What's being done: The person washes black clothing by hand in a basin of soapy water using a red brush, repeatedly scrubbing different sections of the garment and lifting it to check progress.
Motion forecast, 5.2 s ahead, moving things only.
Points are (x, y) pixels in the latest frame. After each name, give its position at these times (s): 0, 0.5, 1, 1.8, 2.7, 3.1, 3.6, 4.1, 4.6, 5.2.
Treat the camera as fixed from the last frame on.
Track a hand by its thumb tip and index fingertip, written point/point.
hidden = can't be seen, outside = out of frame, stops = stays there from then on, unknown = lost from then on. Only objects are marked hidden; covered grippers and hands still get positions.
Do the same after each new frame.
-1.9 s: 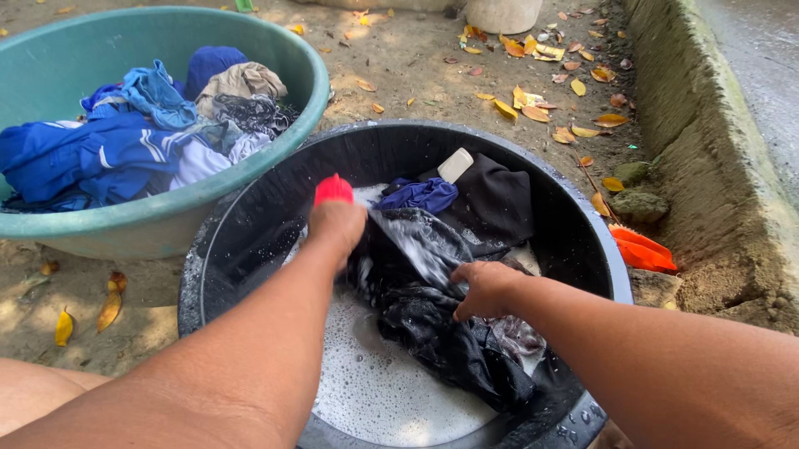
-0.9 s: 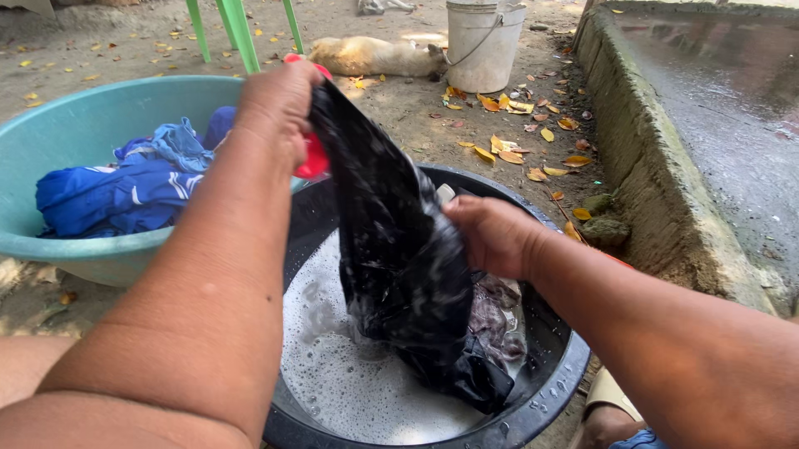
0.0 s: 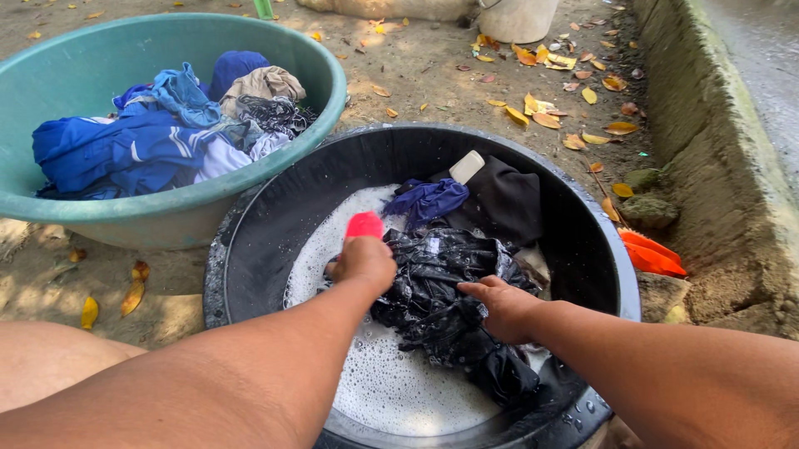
red scrub brush: (363, 232) (415, 246) (477, 58) (299, 225) (373, 274) (434, 269) (410, 274) (397, 276) (401, 288) (332, 295)
wet black shorts: (447, 303) (477, 309) (459, 264) (459, 313) (463, 318) (471, 328) (468, 328) (465, 319) (471, 326) (460, 318)
left hand: (385, 262)/(383, 259) (471, 251)/(463, 251) (458, 70)/(459, 76) (352, 257)/(332, 233) (388, 278)/(374, 251) (443, 280)/(429, 249) (429, 284)/(414, 258) (417, 274)/(399, 247) (413, 287)/(398, 263) (352, 278)/(338, 255)
right hand: (489, 323)/(459, 287) (491, 234)/(487, 230) (516, 267)/(509, 267) (502, 267)/(509, 260) (490, 291)/(492, 291) (508, 282)/(504, 288) (506, 289)/(502, 295) (511, 291)/(511, 293) (514, 295)/(515, 296) (505, 284)/(508, 283)

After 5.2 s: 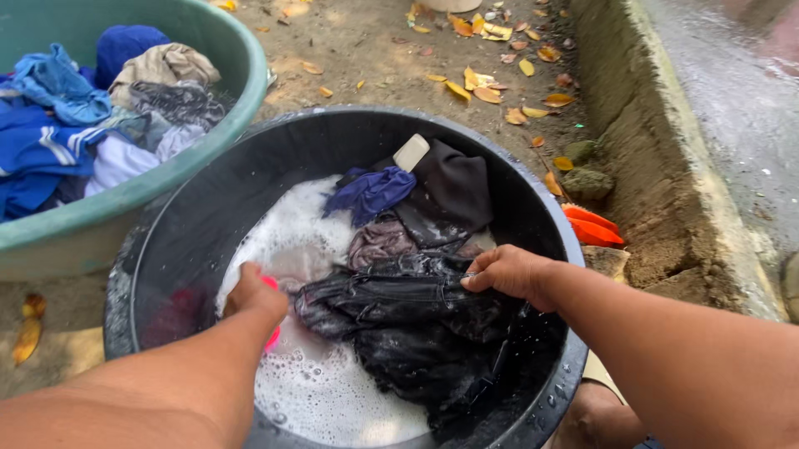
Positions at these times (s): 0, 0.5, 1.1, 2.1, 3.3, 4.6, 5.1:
red scrub brush: (268, 312) (362, 219) (266, 176) (420, 266) (278, 289) (341, 278) (329, 280)
wet black shorts: (412, 327) (417, 308) (390, 265) (409, 333) (403, 327) (414, 324) (413, 327)
left hand: (291, 290)/(273, 264) (378, 226)/(376, 219) (265, 175)/(260, 169) (413, 279)/(403, 243) (309, 261)/(291, 248) (366, 280)/(342, 260) (343, 290)/(319, 267)
right hand: (458, 285)/(462, 283) (445, 245)/(447, 241) (497, 167)/(497, 171) (462, 260)/(454, 276) (482, 261)/(476, 280) (485, 254)/(473, 270) (479, 252)/(473, 269)

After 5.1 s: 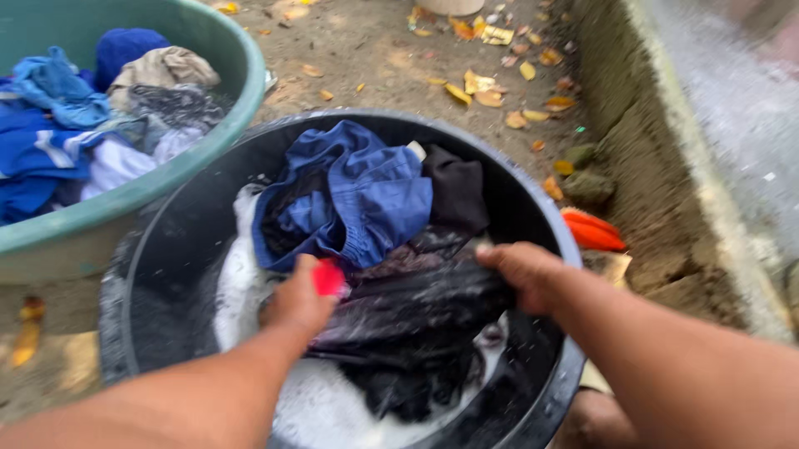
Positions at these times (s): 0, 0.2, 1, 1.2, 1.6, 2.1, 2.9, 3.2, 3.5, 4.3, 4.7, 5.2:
red scrub brush: (326, 281) (297, 277) (423, 130) (378, 114) (268, 201) (241, 306) (396, 240) (290, 314) (464, 279) (365, 279) (338, 285) (301, 283)
wet black shorts: (409, 327) (404, 318) (395, 337) (402, 306) (410, 314) (375, 325) (410, 339) (398, 324) (377, 335) (413, 329) (410, 325) (403, 329)
left hand: (340, 290)/(315, 267) (324, 283)/(300, 239) (399, 154)/(413, 149) (359, 140)/(375, 141) (270, 198)/(280, 200) (262, 280)/(254, 278) (394, 269)/(368, 231) (322, 299)/(299, 273) (427, 298)/(404, 265) (377, 299)/(351, 275) (360, 297)/(330, 270) (324, 298)/(287, 260)
right hand: (476, 251)/(469, 268) (453, 236)/(456, 243) (458, 302)/(435, 277) (520, 252)/(502, 230) (496, 292)/(496, 280) (443, 345)/(443, 315) (449, 266)/(447, 282) (470, 264)/(463, 290) (475, 262)/(464, 293) (471, 265)/(462, 293) (471, 267)/(470, 296) (455, 256)/(462, 268)

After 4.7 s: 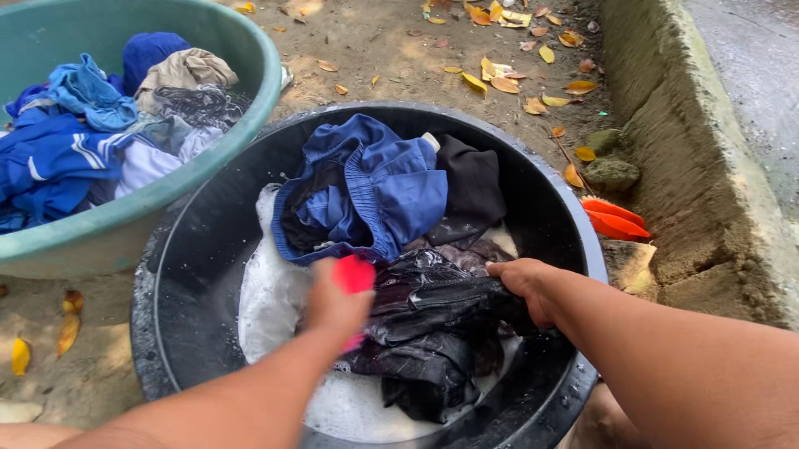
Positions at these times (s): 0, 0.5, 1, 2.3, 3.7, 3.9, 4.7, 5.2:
red scrub brush: (353, 284) (318, 283) (356, 193) (261, 314) (289, 332) (320, 316) (439, 215) (426, 243)
wet black shorts: (424, 324) (417, 328) (397, 325) (407, 306) (419, 307) (414, 310) (449, 314) (450, 311)
left hand: (375, 297)/(345, 270) (340, 297)/(304, 261) (354, 202)/(355, 204) (286, 309)/(245, 285) (299, 316)/(269, 323) (330, 308)/(304, 312) (448, 233)/(422, 229) (436, 258)/(418, 259)
right hand: (485, 267)/(484, 295) (469, 257)/(476, 268) (465, 304)/(442, 270) (455, 317)/(456, 299) (449, 275)/(449, 265) (419, 268)/(423, 249) (478, 257)/(482, 269) (488, 264)/(491, 274)

